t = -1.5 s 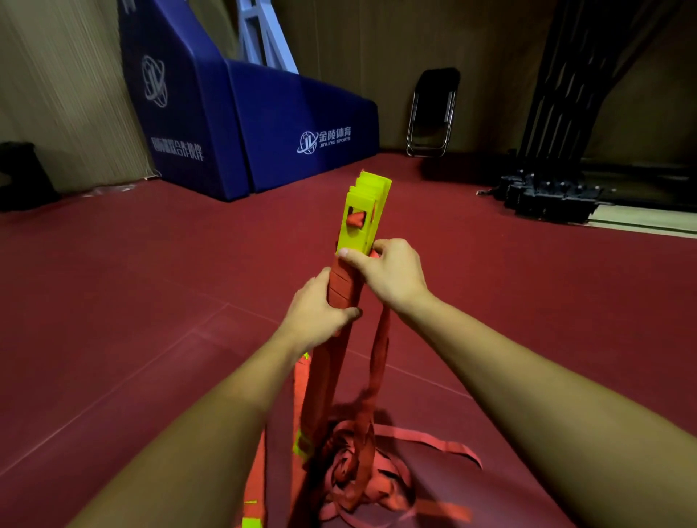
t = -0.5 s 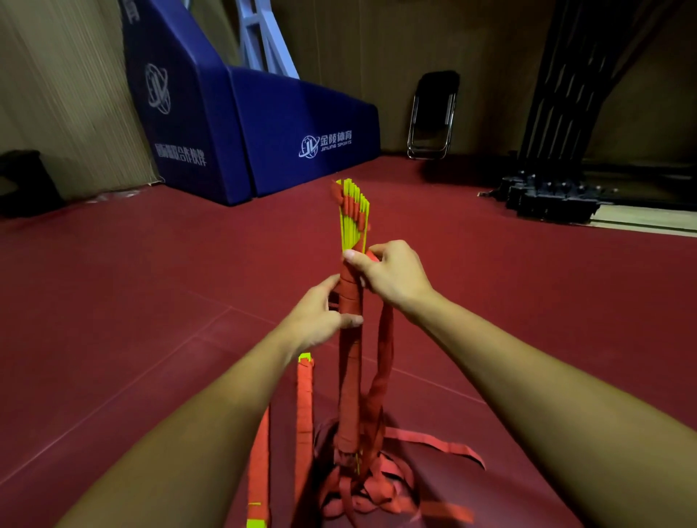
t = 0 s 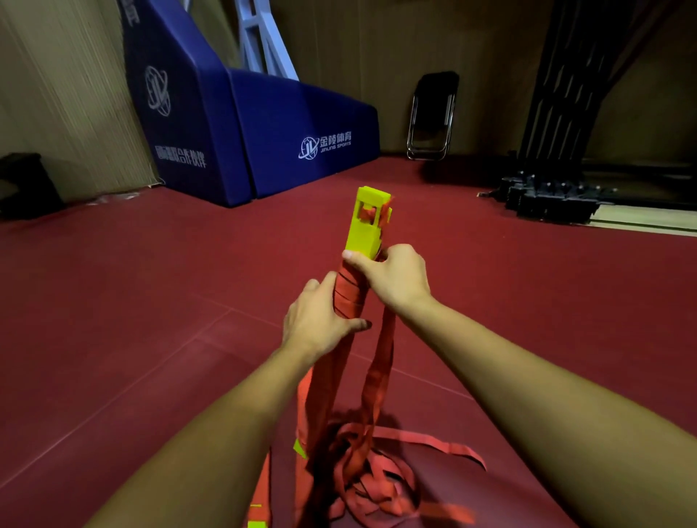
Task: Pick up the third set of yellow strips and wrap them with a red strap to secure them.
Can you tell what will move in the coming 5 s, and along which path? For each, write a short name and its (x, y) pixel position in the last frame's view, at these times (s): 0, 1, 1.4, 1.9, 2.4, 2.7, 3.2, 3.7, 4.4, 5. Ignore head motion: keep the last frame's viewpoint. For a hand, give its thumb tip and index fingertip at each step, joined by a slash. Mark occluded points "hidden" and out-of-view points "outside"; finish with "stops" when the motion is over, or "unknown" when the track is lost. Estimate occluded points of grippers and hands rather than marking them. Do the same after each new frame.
bundle of yellow strips: (344, 310) (351, 313) (347, 318) (350, 316) (344, 316) (348, 311) (340, 304) (338, 325) stops
long red strap: (367, 425) (376, 428) (379, 426) (379, 429) (379, 425) (382, 423) (381, 421) (391, 423) (388, 423) (380, 421)
left hand: (371, 323)/(341, 293) (360, 318)/(357, 292) (369, 322)/(348, 293) (367, 324)/(357, 292) (359, 308)/(343, 288) (362, 323)/(358, 272) (361, 311)/(341, 270) (362, 315)/(343, 297) (361, 326)/(351, 295) (353, 320)/(349, 287)
right hand: (343, 248)/(374, 275) (342, 245)/(364, 272) (339, 252)/(369, 279) (347, 243)/(372, 273) (340, 240)/(369, 271) (350, 239)/(372, 271) (347, 235)/(371, 265) (353, 248)/(374, 279) (341, 251)/(374, 277) (338, 248)/(351, 272)

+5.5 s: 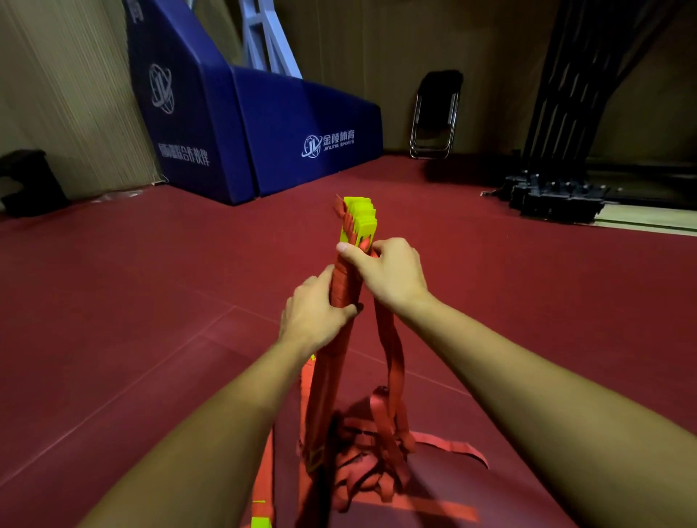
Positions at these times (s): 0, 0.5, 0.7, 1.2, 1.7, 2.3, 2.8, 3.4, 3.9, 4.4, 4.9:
bundle of yellow strips: (339, 324) (340, 329) (335, 324) (341, 331) (342, 327) (339, 328) (340, 330) (352, 321) (337, 309) (346, 314) (343, 307)
long red strap: (392, 419) (387, 417) (389, 417) (386, 413) (388, 408) (389, 402) (387, 395) (385, 384) (368, 379) (381, 382) (379, 382)
left hand: (359, 307)/(345, 278) (367, 319)/(337, 293) (364, 316)/(333, 286) (365, 316)/(347, 285) (356, 322)/(357, 294) (367, 314)/(346, 290) (366, 306)/(346, 285) (364, 319)/(359, 290) (364, 301)/(340, 273) (358, 306)/(352, 275) (349, 286)/(340, 245)
right hand: (340, 241)/(371, 274) (345, 243)/(366, 274) (337, 242)/(373, 273) (348, 244)/(372, 272) (339, 247)/(374, 270) (342, 246)/(372, 271) (339, 243)/(374, 274) (353, 229)/(374, 256) (339, 248)/(362, 267) (350, 255)/(360, 267) (370, 299)/(377, 304)

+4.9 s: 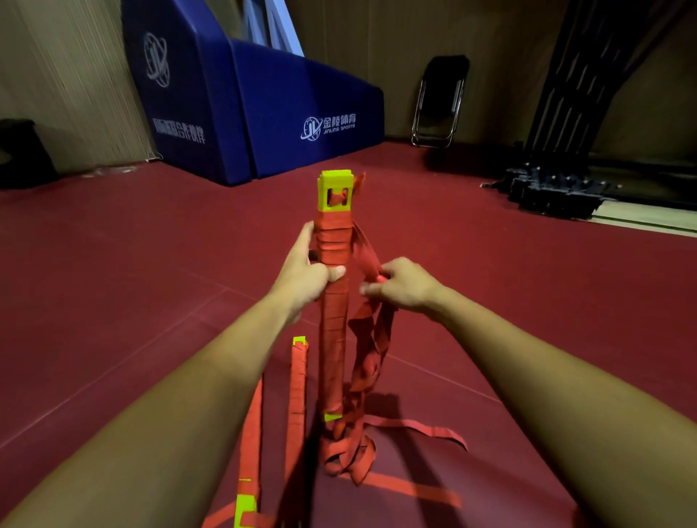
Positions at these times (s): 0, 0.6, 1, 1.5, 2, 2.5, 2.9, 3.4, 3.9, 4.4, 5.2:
bundle of yellow strips: (334, 292) (320, 301) (319, 310) (330, 312) (327, 309) (339, 303) (333, 300) (340, 297) (332, 299) (333, 299) (331, 288)
long red strap: (368, 368) (355, 366) (361, 381) (393, 400) (391, 405) (374, 396) (373, 389) (374, 385) (369, 379) (366, 372) (362, 369)
left hand: (341, 271)/(334, 228) (328, 285)/(330, 242) (327, 288)/(323, 241) (333, 293)/(340, 244) (343, 289)/(339, 271) (350, 316)/(346, 288) (356, 300)/(335, 278) (350, 311)/(347, 277) (350, 300)/(334, 276) (353, 313)/(347, 278) (348, 299)/(339, 279)
right hand: (362, 285)/(369, 290) (366, 259)/(372, 273) (373, 236)/(375, 245) (374, 274)/(362, 257) (350, 253)/(361, 266) (334, 229)/(362, 256) (342, 226)/(357, 263) (347, 219)/(359, 251) (328, 228)/(361, 252) (344, 235)/(356, 263) (348, 231)/(350, 247)

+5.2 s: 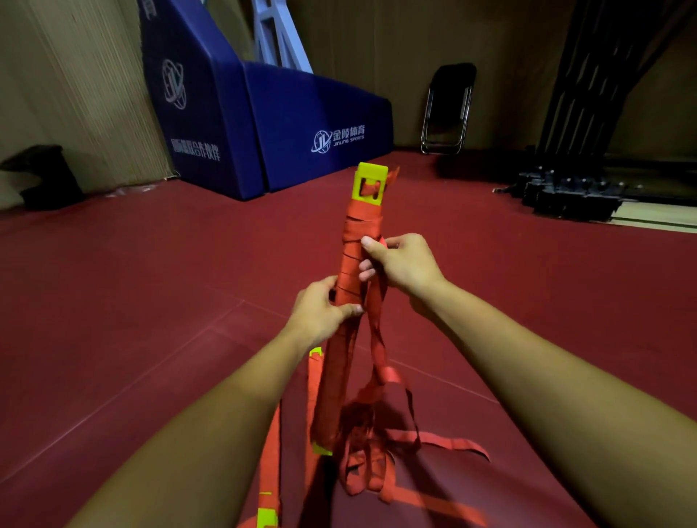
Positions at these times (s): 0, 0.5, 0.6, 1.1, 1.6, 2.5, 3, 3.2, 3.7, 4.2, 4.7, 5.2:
bundle of yellow strips: (347, 299) (345, 295) (348, 293) (358, 293) (357, 285) (365, 281) (365, 275) (370, 275) (369, 275) (360, 266) (358, 274) (363, 277)
long red strap: (380, 381) (387, 404) (381, 402) (385, 403) (390, 398) (391, 391) (390, 386) (389, 387) (391, 387) (394, 386) (385, 383) (391, 381)
left hand: (364, 310)/(355, 291) (364, 303)/(339, 292) (365, 300)/(340, 289) (367, 324)/(367, 289) (374, 309)/(357, 275) (366, 327)/(370, 297) (379, 310)/(361, 284) (374, 319)/(370, 300) (379, 311)/(365, 294) (381, 312)/(355, 287) (370, 322)/(362, 293) (371, 316)/(370, 291)
right hand: (362, 243)/(364, 259) (367, 261)/(365, 274) (360, 254)/(366, 273) (355, 249)/(384, 275) (355, 246)/(381, 271) (359, 238)/(383, 273) (362, 236)/(386, 269) (370, 233)/(393, 267) (362, 239)/(384, 262) (338, 253)/(374, 263) (356, 249)/(379, 277) (355, 248)/(376, 275)

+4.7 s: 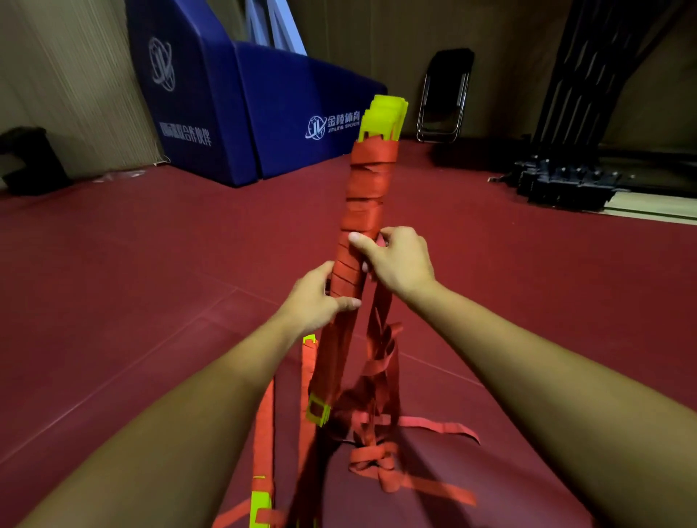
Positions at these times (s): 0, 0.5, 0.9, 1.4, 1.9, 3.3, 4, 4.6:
bundle of yellow strips: (353, 259) (358, 262) (354, 261) (359, 254) (360, 258) (354, 297) (374, 250) (375, 234)
long red strap: (379, 368) (385, 365) (385, 362) (388, 361) (391, 369) (375, 400) (355, 377) (379, 391)
left hand: (364, 307)/(356, 278) (365, 302)/(365, 276) (368, 301)/(356, 272) (356, 310)/(353, 288) (366, 294)/(349, 275) (350, 288)/(367, 279) (354, 332)/(360, 311) (371, 304)/(362, 252)
right hand: (350, 233)/(374, 262) (350, 232)/(371, 260) (343, 238)/(366, 268) (363, 229)/(371, 255) (350, 245)/(369, 274) (364, 318)/(367, 303) (359, 268)/(374, 270) (363, 260)/(364, 253)

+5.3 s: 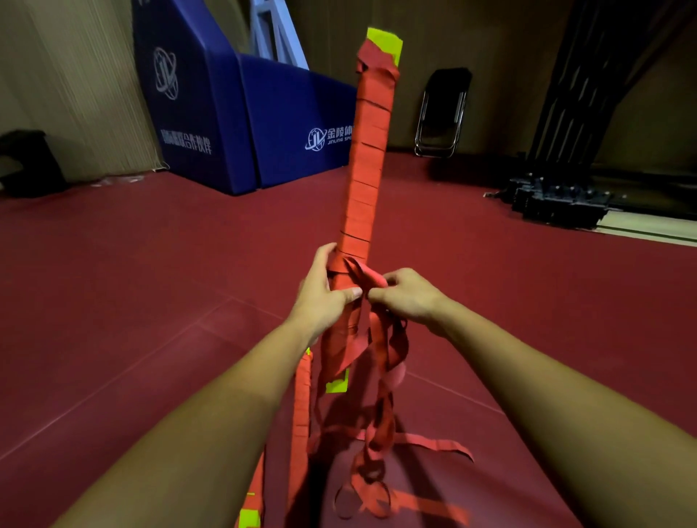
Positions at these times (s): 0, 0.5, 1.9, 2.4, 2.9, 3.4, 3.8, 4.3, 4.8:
bundle of yellow strips: (357, 223) (346, 225) (367, 230) (368, 234) (367, 234) (366, 240) (370, 254) (356, 278) (369, 272)
long red strap: (386, 386) (401, 384) (355, 411) (389, 415) (383, 425) (394, 423) (395, 423) (390, 438) (398, 430)
left hand: (361, 295)/(342, 244) (343, 293)/(328, 247) (350, 298)/(340, 247) (350, 303)/(343, 252) (346, 304)/(342, 252) (351, 309)/(346, 254) (355, 316)/(353, 267) (377, 336)/(349, 304) (361, 339)/(365, 317)
right hand: (370, 297)/(374, 306) (380, 282)/(381, 279) (355, 293)/(366, 287) (380, 291)/(373, 277) (359, 280)/(369, 290) (372, 287)/(372, 288) (363, 281)/(376, 289) (358, 295)/(363, 305) (356, 291)/(375, 298)

